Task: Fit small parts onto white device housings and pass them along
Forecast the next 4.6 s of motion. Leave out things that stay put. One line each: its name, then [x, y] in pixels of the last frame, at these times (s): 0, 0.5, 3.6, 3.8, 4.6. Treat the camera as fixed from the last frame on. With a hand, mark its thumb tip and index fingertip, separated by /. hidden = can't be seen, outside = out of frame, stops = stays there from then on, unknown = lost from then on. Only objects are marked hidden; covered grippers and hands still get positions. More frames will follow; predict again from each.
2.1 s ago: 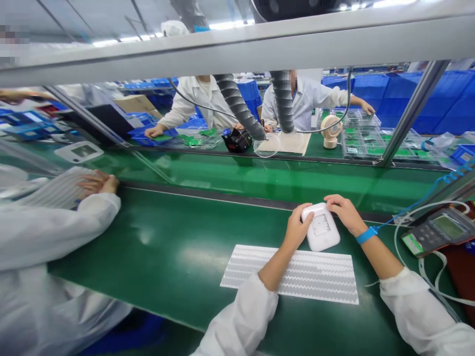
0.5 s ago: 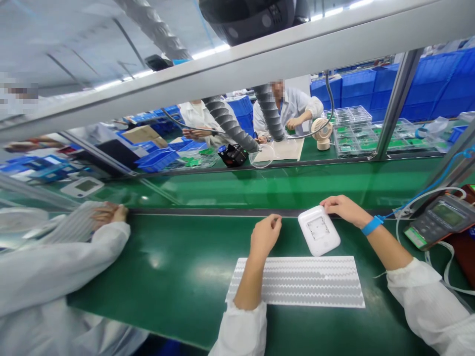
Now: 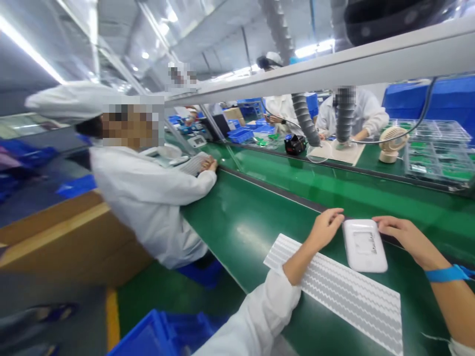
left hand: [343, 220]/[345, 211] [359, 234]/[357, 218] unknown

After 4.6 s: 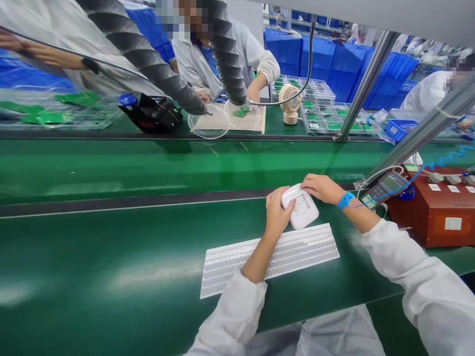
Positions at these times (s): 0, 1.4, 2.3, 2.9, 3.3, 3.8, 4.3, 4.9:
right hand: [304, 189]/[300, 192] [303, 193]/[305, 194] [303, 189]/[305, 190] [306, 187]/[306, 189] [304, 186]/[305, 189] [306, 187]/[305, 189] [304, 188]/[307, 185] [313, 190]/[314, 190]

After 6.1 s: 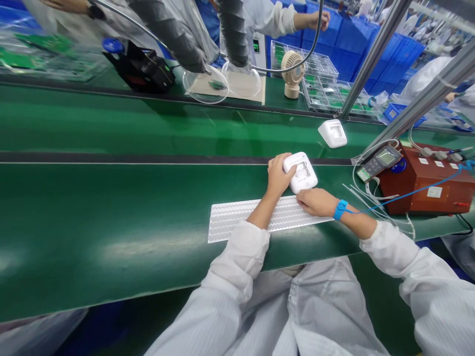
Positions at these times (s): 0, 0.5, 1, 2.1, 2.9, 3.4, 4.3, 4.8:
white square device housing: [300, 172] [300, 174] [299, 173] [297, 175] [296, 179] [295, 180] [295, 177] [288, 169]
white square device housing: [333, 133] [333, 133] [333, 133] [333, 133] [333, 133] [333, 133] [260, 120] [249, 102]
left hand: [293, 167]/[292, 156] [294, 167]/[292, 156] [286, 172]/[291, 155] [288, 171]/[292, 153] [286, 172]/[290, 158] [284, 173]/[288, 158] [262, 137]/[251, 124] [333, 238]/[325, 192]
right hand: [302, 204]/[301, 206] [302, 207]/[301, 208] [306, 168]/[306, 169] [288, 162]/[288, 164] stops

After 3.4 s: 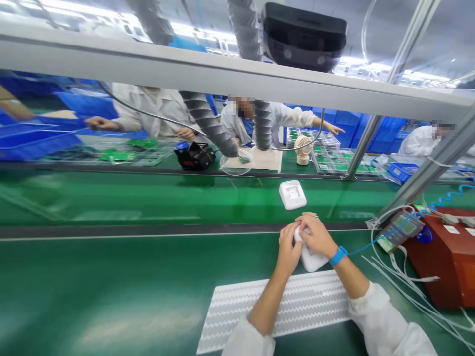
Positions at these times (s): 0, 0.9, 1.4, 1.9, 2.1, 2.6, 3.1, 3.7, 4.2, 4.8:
white square device housing: [311, 251] [311, 247] [304, 238] [314, 250] [315, 244] [314, 244] [313, 243] [313, 243] [313, 243] [311, 238]
white square device housing: [292, 194] [279, 196] [274, 213] stops
left hand: [299, 242]/[303, 224] [279, 207]/[270, 195] outside/[350, 300] [316, 285]/[315, 250] [294, 238]/[294, 223] [303, 244]/[296, 226] [297, 236]/[287, 217] [306, 237]/[301, 222] stops
right hand: [303, 233]/[303, 232] [302, 230]/[303, 231] [302, 229]/[304, 232] [302, 229]/[300, 229] [306, 228]/[300, 229] [304, 231]/[297, 234] [305, 231]/[298, 234] [312, 242]/[307, 245] [321, 285]/[314, 283] [325, 276]/[321, 281]

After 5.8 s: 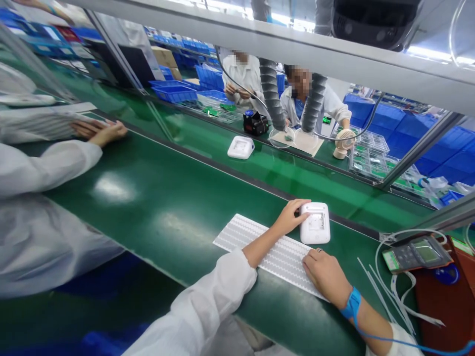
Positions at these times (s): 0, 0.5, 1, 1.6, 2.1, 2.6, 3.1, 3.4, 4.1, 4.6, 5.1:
left hand: [308, 214]/[311, 202] [308, 214]/[312, 202] [309, 215]/[312, 202] [310, 215]/[312, 202] [311, 217]/[312, 203] [311, 218]/[312, 204] [323, 238]/[320, 231] [322, 237]/[318, 234] [316, 236]/[317, 238] [307, 220]/[306, 203] [308, 221]/[306, 203]
right hand: [306, 263]/[307, 268] [313, 262]/[307, 268] [313, 260]/[306, 268] [309, 262]/[307, 268] [307, 262]/[304, 269] [306, 260]/[306, 267] [323, 233]/[323, 234] [319, 236]/[320, 236] [317, 231]/[321, 242] [328, 228]/[327, 232] [329, 238]/[328, 243]

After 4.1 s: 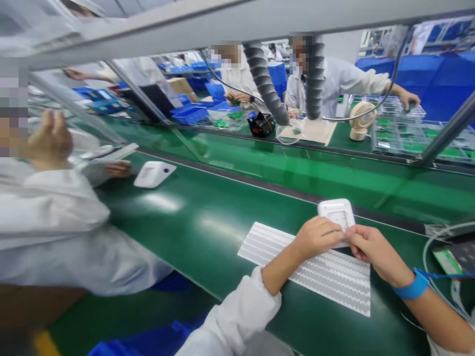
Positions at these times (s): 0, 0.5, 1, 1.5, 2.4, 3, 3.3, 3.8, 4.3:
left hand: [340, 238]/[342, 239] [329, 218]/[324, 199] [330, 219]/[325, 199] [330, 219]/[326, 199] [330, 219]/[327, 199] [333, 218]/[329, 197] [334, 218]/[330, 197] stops
right hand: [340, 233]/[347, 244] [354, 226]/[354, 230] [357, 238]/[357, 244] [357, 239]/[357, 244] [353, 238]/[361, 242] [355, 243]/[357, 246] [342, 275]/[334, 268] [332, 267]/[328, 266] [338, 268]/[332, 268]

